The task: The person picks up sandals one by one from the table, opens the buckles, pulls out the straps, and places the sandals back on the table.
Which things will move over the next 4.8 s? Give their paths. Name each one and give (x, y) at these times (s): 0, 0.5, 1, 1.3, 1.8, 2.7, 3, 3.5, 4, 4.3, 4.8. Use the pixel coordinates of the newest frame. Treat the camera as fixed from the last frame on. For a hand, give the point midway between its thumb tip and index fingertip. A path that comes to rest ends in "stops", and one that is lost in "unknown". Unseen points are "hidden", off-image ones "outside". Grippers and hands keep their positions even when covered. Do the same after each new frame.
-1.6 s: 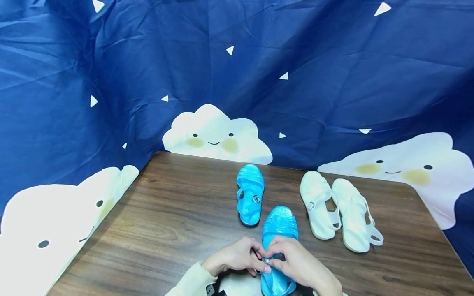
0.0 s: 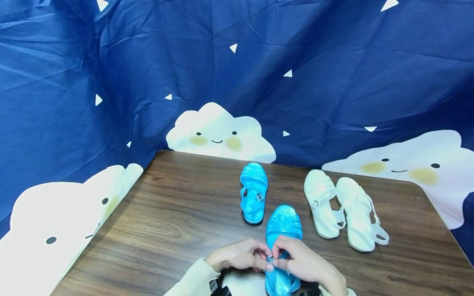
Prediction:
left hand: (277, 266) (277, 264) (276, 266) (276, 266) (276, 265) (279, 257) (279, 258) (277, 258) (275, 257) stops

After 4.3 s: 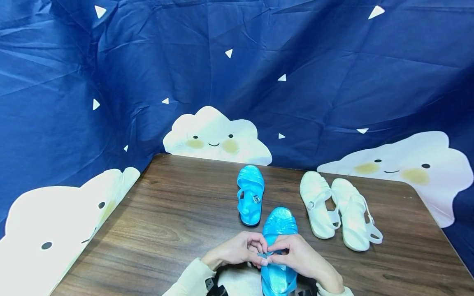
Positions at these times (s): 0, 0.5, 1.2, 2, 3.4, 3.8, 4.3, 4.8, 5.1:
right hand: (271, 256) (270, 255) (270, 255) (271, 253) (272, 255) (273, 255) (275, 255) (284, 249) (283, 245)

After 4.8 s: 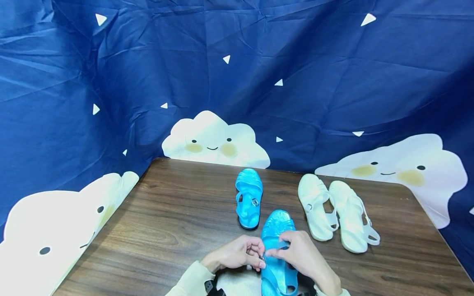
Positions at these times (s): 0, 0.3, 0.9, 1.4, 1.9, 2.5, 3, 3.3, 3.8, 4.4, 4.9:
left hand: (268, 262) (268, 262) (269, 260) (268, 258) (268, 258) (269, 258) (269, 257) (269, 257) (269, 258) (268, 253) (268, 246)
right hand: (282, 252) (281, 248) (285, 239) (286, 234) (289, 236) (280, 249) (276, 252) (273, 254) (272, 251) (292, 235) (300, 238)

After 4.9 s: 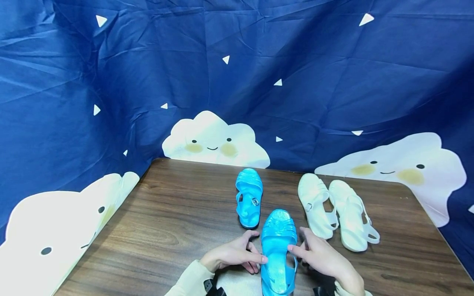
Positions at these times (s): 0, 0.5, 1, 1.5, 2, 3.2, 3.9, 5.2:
blue jelly sandal: (278, 253) (278, 253) (279, 253) (279, 252) (279, 245) (273, 232) (266, 225) (237, 217)
left hand: (269, 246) (270, 248) (271, 248) (272, 247) (270, 240) (265, 229) (258, 223) (230, 215)
right hand: (300, 237) (293, 241) (291, 240) (292, 238) (292, 231) (292, 216) (288, 212) (256, 213)

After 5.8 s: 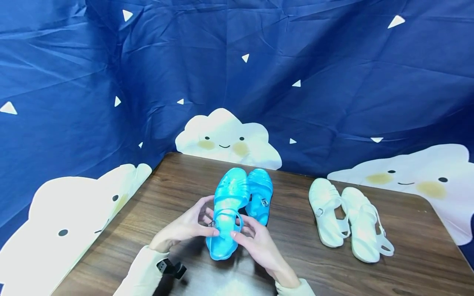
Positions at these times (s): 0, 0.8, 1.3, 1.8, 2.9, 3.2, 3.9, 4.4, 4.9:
blue jelly sandal: (228, 213) (222, 222) (223, 223) (224, 221) (224, 218) (225, 213) (227, 203) (229, 196) (229, 193)
left hand: (222, 213) (218, 220) (220, 220) (219, 220) (220, 221) (220, 218) (221, 208) (223, 201) (223, 199)
right hand: (240, 222) (233, 229) (233, 229) (237, 229) (232, 240) (233, 237) (234, 234) (234, 230) (232, 229)

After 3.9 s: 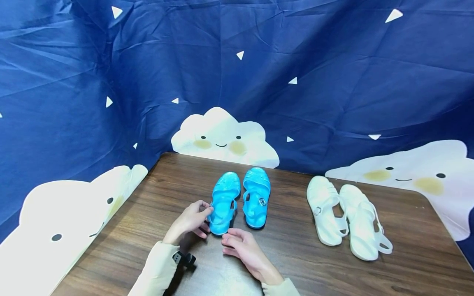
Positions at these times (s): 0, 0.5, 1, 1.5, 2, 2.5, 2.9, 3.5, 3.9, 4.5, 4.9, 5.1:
blue jelly sandal: (224, 203) (226, 196) stops
left hand: (219, 209) (220, 202) (221, 199) (221, 199) (221, 198) (228, 194) (247, 194) (295, 204) (309, 208) (321, 212) stops
right hand: (232, 235) (232, 231) (230, 230) (228, 231) (231, 234) (260, 223) (304, 215) (352, 210) (354, 211) (348, 216) stops

